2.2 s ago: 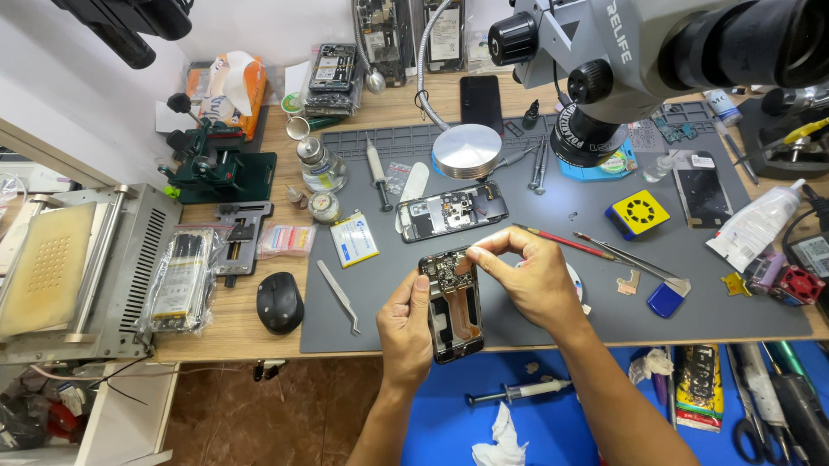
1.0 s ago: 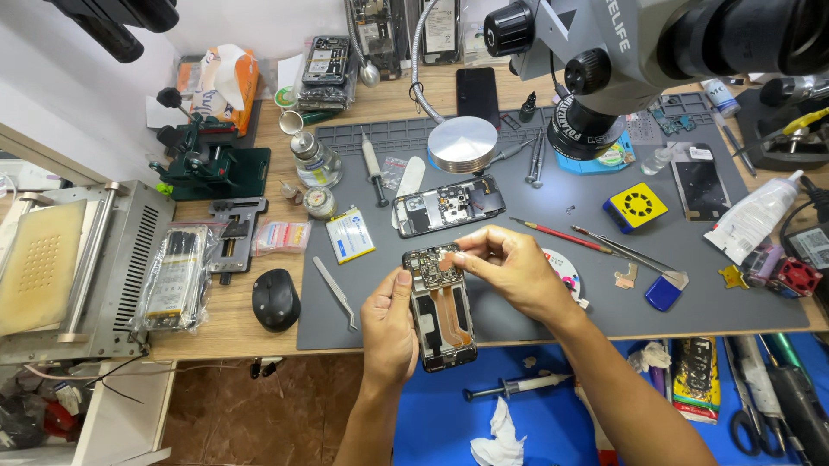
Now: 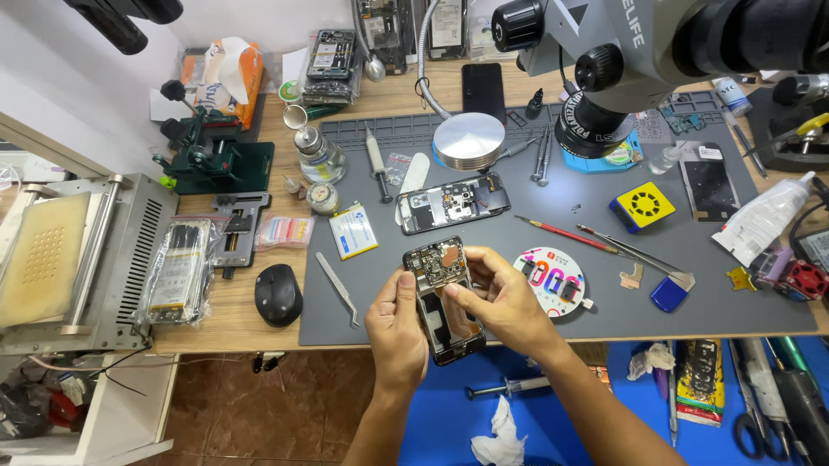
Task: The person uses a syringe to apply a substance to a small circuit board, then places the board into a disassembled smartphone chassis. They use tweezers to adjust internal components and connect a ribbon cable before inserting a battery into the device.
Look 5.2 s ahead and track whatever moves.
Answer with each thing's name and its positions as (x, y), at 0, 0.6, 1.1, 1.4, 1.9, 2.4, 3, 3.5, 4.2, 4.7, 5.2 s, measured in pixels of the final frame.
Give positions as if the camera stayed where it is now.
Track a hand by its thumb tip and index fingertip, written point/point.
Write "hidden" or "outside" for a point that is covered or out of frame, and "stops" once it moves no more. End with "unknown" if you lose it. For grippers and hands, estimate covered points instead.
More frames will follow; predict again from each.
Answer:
left hand: (406, 274)/(433, 273) (415, 283)/(427, 260) (414, 284)/(424, 264) (398, 274)/(425, 265) (408, 284)/(417, 267) (397, 275)/(423, 284) (398, 272)/(425, 264) (399, 276)/(423, 263) (405, 279)/(428, 264) (410, 280)/(435, 266) (397, 267)/(424, 249)
right hand: (449, 289)/(447, 260) (444, 283)/(447, 264) (443, 283)/(444, 260) (453, 287)/(443, 254) (453, 278)/(448, 259) (447, 281)/(438, 256) (468, 277)/(461, 272) (463, 279)/(460, 265) (466, 272)/(463, 265) (467, 267)/(466, 252) (468, 260)/(457, 245)

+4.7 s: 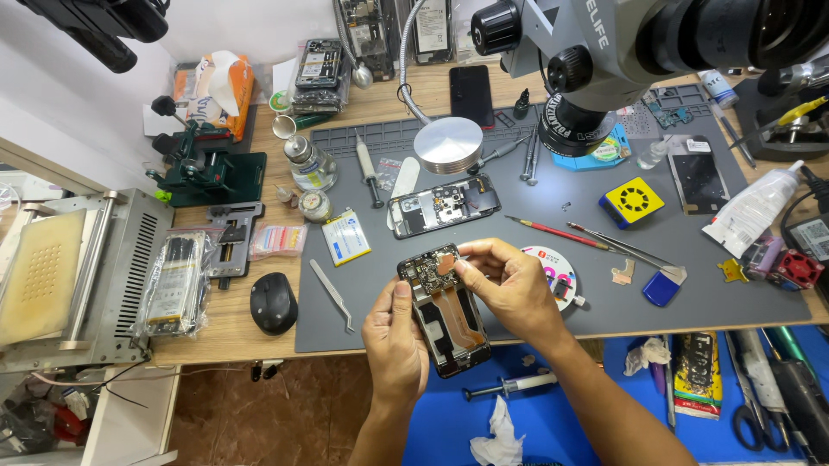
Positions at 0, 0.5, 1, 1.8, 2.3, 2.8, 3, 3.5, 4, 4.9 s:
opened smartphone chassis with circuit board and orange ribbon cable: (444, 311) (447, 299) (455, 280) (454, 285) (472, 308) (473, 313) (474, 314) (474, 315) (474, 320) (470, 313)
long straight metal tweezers: (626, 247) (626, 247) (599, 235) (670, 227) (533, 243) (521, 243) (520, 242) (518, 244) (514, 244) (527, 250)
left hand: (401, 284)/(426, 270) (389, 271)/(415, 253) (429, 249)/(434, 236) (430, 244)/(439, 245) (450, 264)/(457, 256) (449, 265)/(457, 259) (451, 267)/(459, 260) (450, 269)/(458, 262) stops
right hand: (458, 269)/(457, 254) (459, 262)/(449, 248) (605, 234)/(602, 226) (642, 234)/(641, 220) (509, 254)/(520, 243) (504, 247)/(511, 237) (503, 248)/(510, 240) (501, 250)/(507, 240) (500, 249)/(504, 238) (503, 254)/(514, 249)

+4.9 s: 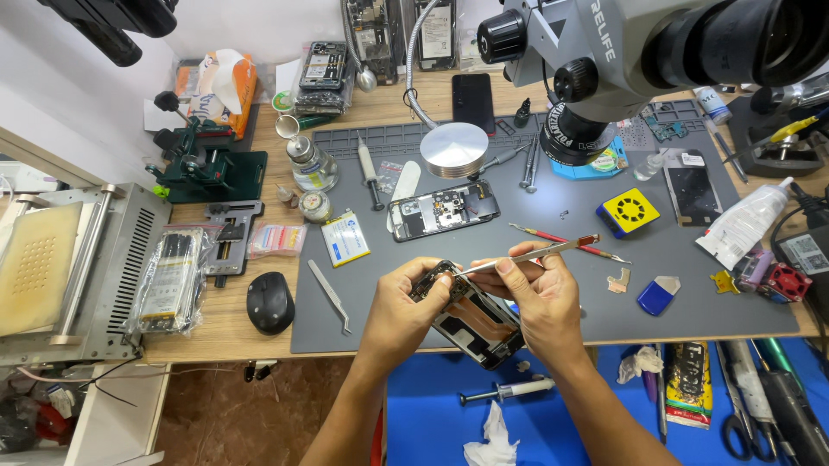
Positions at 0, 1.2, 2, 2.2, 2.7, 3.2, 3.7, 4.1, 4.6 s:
opened smartphone chassis with circuit board and orange ribbon cable: (469, 317) (459, 303) stops
long straight metal tweezers: (526, 256) (508, 313) (484, 306) (484, 306) (486, 308) (487, 317) (492, 310) (493, 310) (502, 279)
left hand: (447, 278)/(455, 271) (432, 261)/(442, 264) (422, 257)/(431, 258) (423, 257)/(432, 258) (427, 263)/(432, 259) stops
right hand: (502, 260)/(514, 255) (475, 299)/(477, 283) (452, 290)/(448, 277) (451, 290)/(444, 279) (452, 290)/(446, 280) (449, 298)/(442, 288) (455, 293)/(447, 283) (455, 294)/(447, 283) (470, 273)/(463, 260)

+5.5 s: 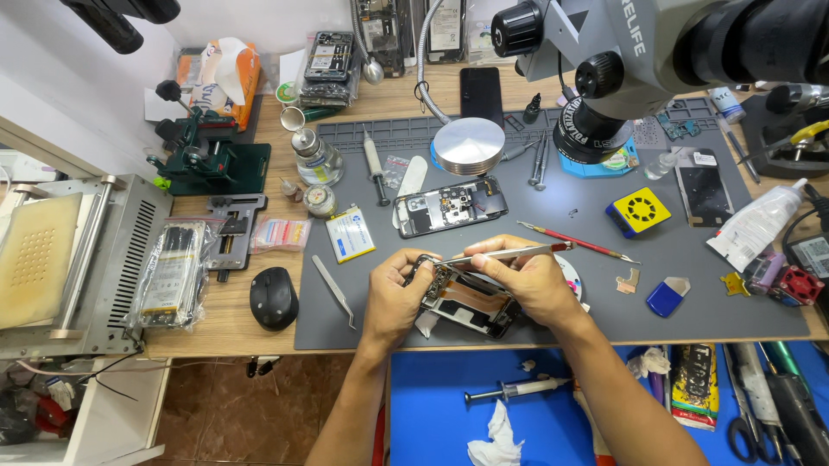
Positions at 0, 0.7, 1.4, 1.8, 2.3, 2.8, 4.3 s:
long straight metal tweezers: (508, 254) (510, 252) (511, 252) (510, 251) (511, 251) (515, 248) (541, 252)
right hand: (473, 259)/(465, 248) (476, 257)/(467, 248) (480, 256)/(472, 246) (476, 257)/(468, 247) (478, 255)/(471, 246) (480, 254)/(473, 245) (506, 250)/(499, 239)

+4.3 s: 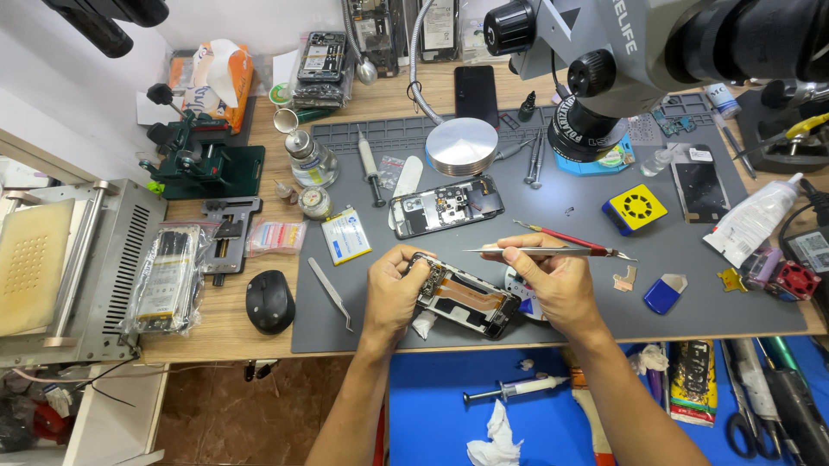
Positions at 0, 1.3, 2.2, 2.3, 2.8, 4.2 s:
long straight metal tweezers: (538, 251) (489, 266) (480, 266) (481, 267) (480, 267) (619, 244)
left hand: (429, 266)/(437, 256) (435, 261)/(438, 256) (432, 268)/(439, 257) (433, 267)/(439, 258) (436, 269)/(438, 258) (417, 250)/(430, 243)
right hand: (503, 250)/(496, 239) (457, 268)/(451, 245) (449, 267)/(445, 245) (450, 269)/(446, 246) (447, 267)/(445, 247) (582, 249)/(572, 244)

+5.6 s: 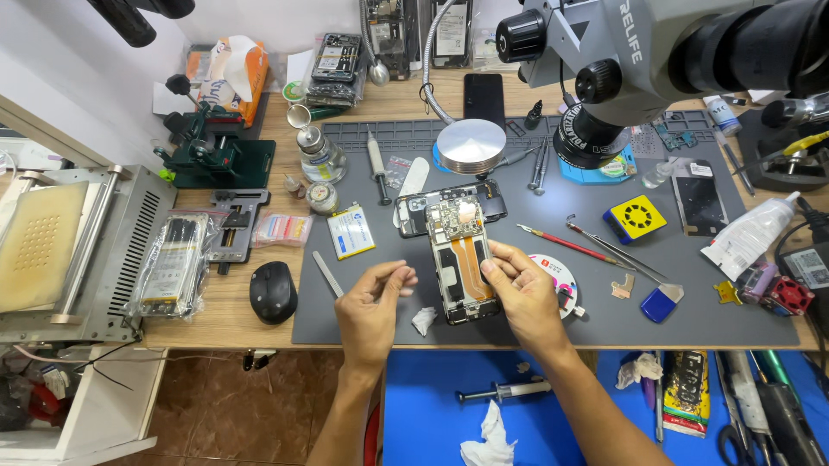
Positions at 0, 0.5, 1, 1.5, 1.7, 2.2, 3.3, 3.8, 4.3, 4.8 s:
opened smartphone chassis with circuit board and orange ribbon cable: (462, 258) (522, 241) (520, 274) (439, 292) (418, 287) (330, 270) (450, 297) (453, 334) (420, 332) (289, 308)
round white disc with colorful markings: (545, 285) (545, 285) (542, 287) (540, 288) (538, 288) (414, 137) (414, 117) stops
small crumpled white tissue scrap: (424, 320) (427, 260) hidden hidden hidden hidden hidden hidden hidden hidden
left hand: (405, 269)/(408, 262) (422, 259)/(428, 250) (489, 345)/(476, 323) (437, 293)/(442, 271) (416, 285)/(422, 265) (322, 272)/(327, 237) (440, 301)/(450, 276) (449, 365)/(478, 305) (411, 361)/(432, 289) (277, 350)/(294, 270)
right hand: (486, 261)/(483, 237) (545, 252)/(548, 228) (542, 286)/(545, 259) (517, 327)/(545, 268) (517, 321)/(544, 266) (400, 163)/(428, 122) (477, 302)/(472, 285) (484, 322)/(468, 324) (450, 319)/(430, 306) (424, 308)/(421, 309)

